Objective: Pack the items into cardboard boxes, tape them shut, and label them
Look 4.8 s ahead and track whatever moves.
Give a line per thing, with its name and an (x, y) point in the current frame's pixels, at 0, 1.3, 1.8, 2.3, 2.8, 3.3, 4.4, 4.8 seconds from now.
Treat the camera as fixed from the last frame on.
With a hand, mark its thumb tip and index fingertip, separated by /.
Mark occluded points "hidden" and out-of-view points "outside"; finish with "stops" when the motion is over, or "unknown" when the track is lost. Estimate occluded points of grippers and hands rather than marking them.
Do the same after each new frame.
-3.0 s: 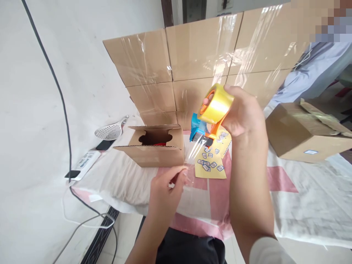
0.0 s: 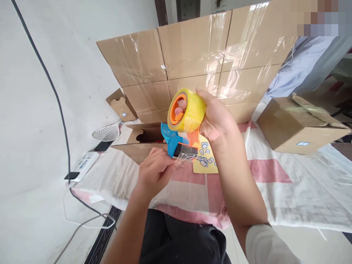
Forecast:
orange and blue tape dispenser with yellow roll: (184, 123) hidden hidden (194, 120) (191, 125) hidden (193, 125) (193, 125)
small brown cardboard box: (143, 144) (143, 144) (143, 144) (158, 138) (155, 143) (156, 142) stops
strip of clear tape: (180, 160) (172, 170) (150, 156) (159, 126) (154, 135) (149, 134) (157, 131) (152, 132)
left hand: (174, 161)/(179, 167) (163, 165)/(165, 171) (141, 156)/(143, 155) (157, 121)/(157, 121) (152, 127)/(152, 128) (148, 125)/(146, 125) (159, 121)/(157, 123) (146, 120)/(147, 123)

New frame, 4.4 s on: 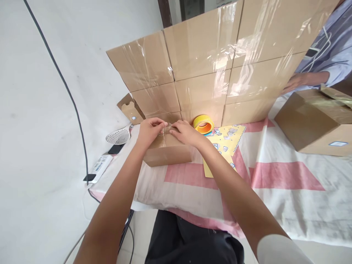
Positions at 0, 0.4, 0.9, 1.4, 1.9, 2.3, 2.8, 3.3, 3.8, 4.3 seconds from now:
small brown cardboard box: (168, 146) (168, 146) (166, 148) (162, 149) (161, 150) (159, 151) (157, 152) stops
strip of clear tape: (166, 134) (162, 136) (157, 138) (154, 143) (152, 150) (153, 148) (151, 151) (150, 156) (150, 159) (151, 155)
left hand: (167, 124)/(166, 126) (155, 124)/(156, 127) (145, 133)/(146, 136) (142, 147)/(143, 149) (140, 155)/(141, 158) (143, 154)/(144, 158) (140, 158)/(141, 161) (139, 165)/(140, 170) (144, 171)/(143, 174) unknown
right hand: (171, 131)/(171, 131) (170, 130)/(171, 128) (163, 135)/(167, 130) (162, 141)/(166, 129) (162, 142)/(165, 131) (154, 139)/(162, 133) (154, 142)/(161, 132) stops

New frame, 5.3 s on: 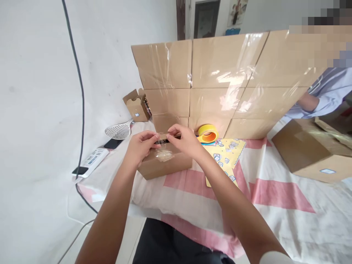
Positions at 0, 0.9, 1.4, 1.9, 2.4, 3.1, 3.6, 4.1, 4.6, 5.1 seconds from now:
small brown cardboard box: (165, 158) (165, 158) (165, 158) (165, 158) (165, 158) (165, 158) (159, 156) (156, 159) (160, 156) (162, 154)
strip of clear tape: (163, 150) (157, 139) (163, 138) (163, 137) (160, 141) (162, 145) (162, 147) (159, 148) (164, 151) (165, 145)
left hand: (162, 135)/(159, 137) (147, 134)/(139, 126) (153, 142)/(147, 133) (161, 143)/(156, 151) (158, 151)/(153, 163) (161, 154)/(163, 163) (163, 157)/(162, 174) (173, 167)/(166, 152) (180, 176)/(176, 160) (181, 177)/(175, 160)
right hand: (167, 135)/(167, 136) (164, 133)/(165, 136) (165, 124)/(169, 129) (164, 122)/(169, 127) (164, 126)/(167, 131) (166, 135)/(165, 138) (164, 136)/(163, 137) (159, 141)/(152, 133) (160, 153)/(154, 142) (179, 155)/(173, 152)

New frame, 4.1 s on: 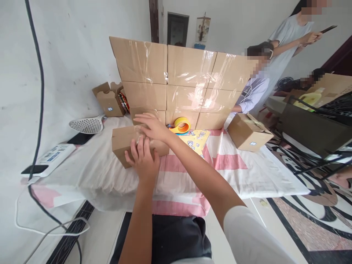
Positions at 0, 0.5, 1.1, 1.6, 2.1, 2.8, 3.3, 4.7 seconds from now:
small brown cardboard box: (139, 144) (142, 143) (144, 141) (145, 139) (145, 140) (144, 139) (141, 139) (144, 134)
small blue-bordered label: hidden hidden hidden hidden hidden hidden (190, 145) (176, 152)
left hand: (155, 149)/(148, 137) (161, 158)/(157, 145) (162, 158)/(156, 145) (136, 146)/(114, 143) (119, 149)/(126, 147) (122, 148)/(127, 147) (124, 149)/(121, 145) (175, 148)/(173, 150)
right hand: (141, 127)/(134, 121) (142, 137)/(136, 129) (160, 137)/(155, 136) (185, 142)/(185, 129) (195, 140)/(192, 138) (190, 145)/(190, 145) (189, 147)/(190, 145) (185, 145)/(185, 148)

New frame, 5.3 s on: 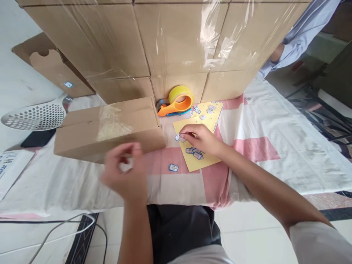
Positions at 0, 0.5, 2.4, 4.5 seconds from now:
small blue-bordered label: (178, 137) (161, 124) hidden hidden
right hand: (180, 134)/(180, 140) (160, 125)/(161, 126) (182, 166)/(179, 173) unknown

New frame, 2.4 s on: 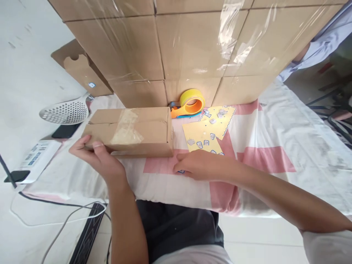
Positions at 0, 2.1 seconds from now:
left hand: (99, 143)/(88, 137) (167, 163)/(153, 148)

